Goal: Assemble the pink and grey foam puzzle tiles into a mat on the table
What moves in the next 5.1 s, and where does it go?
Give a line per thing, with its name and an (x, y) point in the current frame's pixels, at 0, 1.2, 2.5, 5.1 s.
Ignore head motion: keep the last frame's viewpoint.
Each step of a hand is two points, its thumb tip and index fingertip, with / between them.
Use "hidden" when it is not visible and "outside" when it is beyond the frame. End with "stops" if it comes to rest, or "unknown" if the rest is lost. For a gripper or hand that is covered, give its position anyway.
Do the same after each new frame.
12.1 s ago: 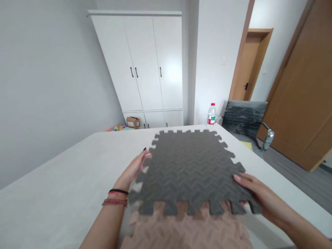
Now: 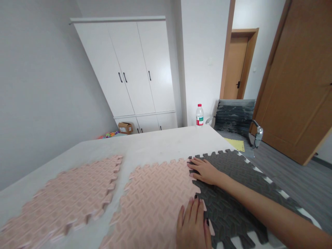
pink foam puzzle tile: (75, 190) (75, 190) (139, 139) (205, 140)
left hand: (199, 221)/(202, 201) (209, 221)/(205, 198) (127, 170)/(125, 167) (194, 155)/(191, 153)
right hand: (190, 175)/(187, 165) (190, 170)/(187, 162) (211, 137)/(202, 136) unknown

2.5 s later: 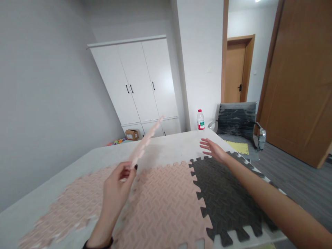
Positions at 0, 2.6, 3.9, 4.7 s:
pink foam puzzle tile: (145, 144) (205, 144) stops
left hand: (136, 169)/(135, 167) (195, 158)/(192, 156) (204, 155)/(196, 151) (203, 156)/(196, 152)

